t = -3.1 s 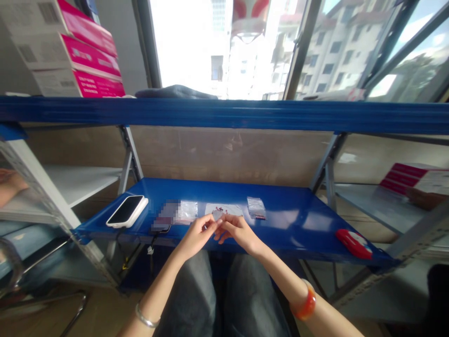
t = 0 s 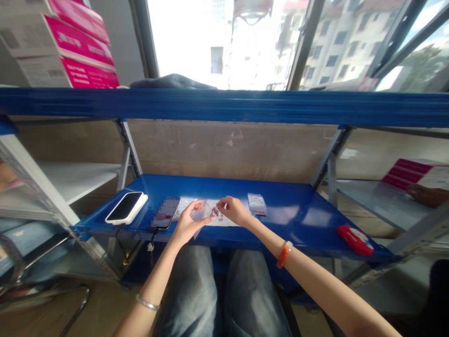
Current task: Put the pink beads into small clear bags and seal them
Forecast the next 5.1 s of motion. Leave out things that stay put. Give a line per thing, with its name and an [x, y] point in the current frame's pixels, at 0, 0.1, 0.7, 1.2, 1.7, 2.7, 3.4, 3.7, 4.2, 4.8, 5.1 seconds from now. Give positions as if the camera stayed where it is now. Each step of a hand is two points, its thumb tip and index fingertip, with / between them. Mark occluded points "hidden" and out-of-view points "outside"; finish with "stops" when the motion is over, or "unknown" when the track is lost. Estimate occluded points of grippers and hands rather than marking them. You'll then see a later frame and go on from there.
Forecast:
left hand: [212, 218]/[205, 203] [212, 216]/[206, 203] [209, 217]/[209, 206] [207, 215]/[207, 204] [203, 215]/[204, 204] [205, 218]/[206, 207] [204, 215]/[204, 205] [203, 215]/[204, 204] [204, 218]/[205, 206] [204, 215]/[205, 204] [203, 214]/[204, 204]
right hand: [219, 209]/[217, 208] [220, 215]/[219, 214] [219, 205]/[220, 205] [212, 199]/[212, 200] [220, 218]/[221, 217] [220, 204]/[221, 205] [217, 210]/[217, 210] [214, 217]/[213, 216] [213, 201]/[212, 202] [217, 202]/[215, 201] [218, 211]/[216, 211]

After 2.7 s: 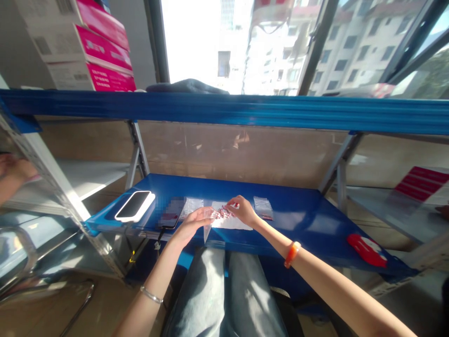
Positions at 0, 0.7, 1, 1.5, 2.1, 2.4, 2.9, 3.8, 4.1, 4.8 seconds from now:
right hand: [226, 207]/[227, 208] [223, 212]/[223, 212] [220, 219]/[219, 218] [220, 203]/[219, 204] [224, 205]/[222, 203] [224, 213]/[222, 213] [219, 216]/[219, 217] [216, 204]/[214, 204] [222, 212]/[220, 213] [219, 215]/[217, 215]

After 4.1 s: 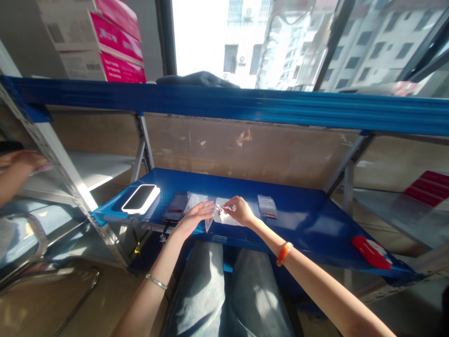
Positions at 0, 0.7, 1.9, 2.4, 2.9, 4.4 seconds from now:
small clear zip bag: [209, 220] [208, 221] [210, 220] [207, 217] [212, 216] [222, 223]
left hand: [213, 215]/[214, 203] [211, 212]/[212, 201] [212, 214]/[213, 202] [205, 197]/[215, 200] [210, 201]/[216, 201] [218, 208]/[218, 210]
right hand: [226, 208]/[224, 209] [224, 211]/[221, 211] [214, 201]/[215, 197] [217, 202]/[215, 204] [227, 203]/[227, 207] [226, 209]/[225, 212]

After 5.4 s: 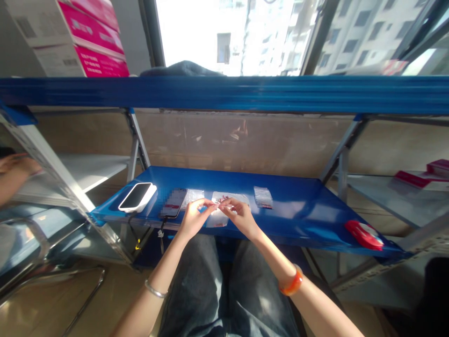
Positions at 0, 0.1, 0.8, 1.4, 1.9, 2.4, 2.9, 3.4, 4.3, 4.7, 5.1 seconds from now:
small clear zip bag: [218, 217] [220, 217] [235, 225] [267, 208] [268, 201] stops
small clear zip bag: [194, 196] [194, 196] [194, 196] [194, 196] [194, 196] [194, 196] [194, 196] [196, 195] [213, 193] [219, 198] [227, 214]
left hand: [217, 205]/[216, 206] [218, 205]/[217, 207] [232, 214]/[231, 215] [262, 196]/[261, 197] [260, 190]/[257, 189] [255, 191]/[254, 188] [195, 204]/[186, 202] [191, 204]/[190, 200] [215, 207]/[218, 210] [224, 204]/[218, 211] [232, 212]/[227, 220]
right hand: [220, 206]/[219, 208] [221, 206]/[219, 208] [234, 215]/[227, 214] [266, 198]/[264, 198] [271, 193]/[277, 187] [275, 191]/[283, 190] [221, 223]/[218, 210] [215, 230]/[212, 219] [220, 208]/[214, 210] [226, 205]/[226, 209] [229, 209]/[228, 218]

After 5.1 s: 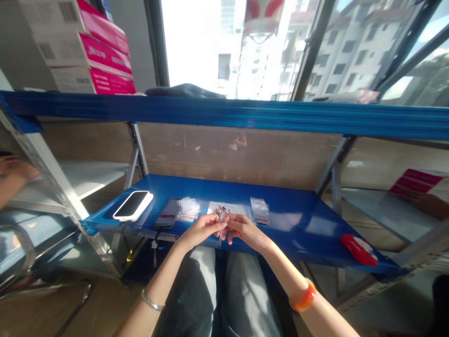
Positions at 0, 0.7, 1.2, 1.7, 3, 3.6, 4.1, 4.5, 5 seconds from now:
small clear zip bag: [222, 226] [225, 227] [223, 224] [219, 220] [205, 220] [210, 225] [213, 225] [212, 222] [210, 222]
left hand: [227, 224]/[221, 232] [226, 217]/[226, 230] [221, 219]/[218, 229] [226, 221]/[225, 218] [215, 211]/[213, 203] [212, 212]/[216, 207] [217, 215]/[220, 207] [216, 210]/[217, 204] [213, 212]/[215, 204]
right hand: [223, 220]/[223, 229] [224, 219]/[225, 230] [229, 219]/[228, 220] [223, 230]/[219, 216] [233, 207]/[231, 205] [232, 216]/[232, 217] [226, 196]/[225, 196] [227, 204]/[226, 204] [232, 215]/[231, 215]

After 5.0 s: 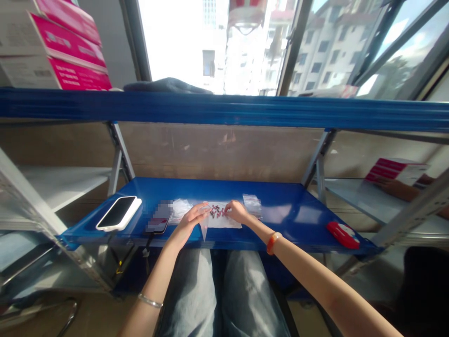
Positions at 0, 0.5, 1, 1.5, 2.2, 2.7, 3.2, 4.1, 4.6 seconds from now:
right hand: [225, 213]/[225, 213] [214, 199]/[214, 199] [221, 210]/[221, 210] [222, 207]/[222, 210] [216, 202]/[213, 202] [219, 217]/[218, 217] [215, 201]/[214, 201] [238, 215]/[237, 215] [241, 216]/[237, 216]

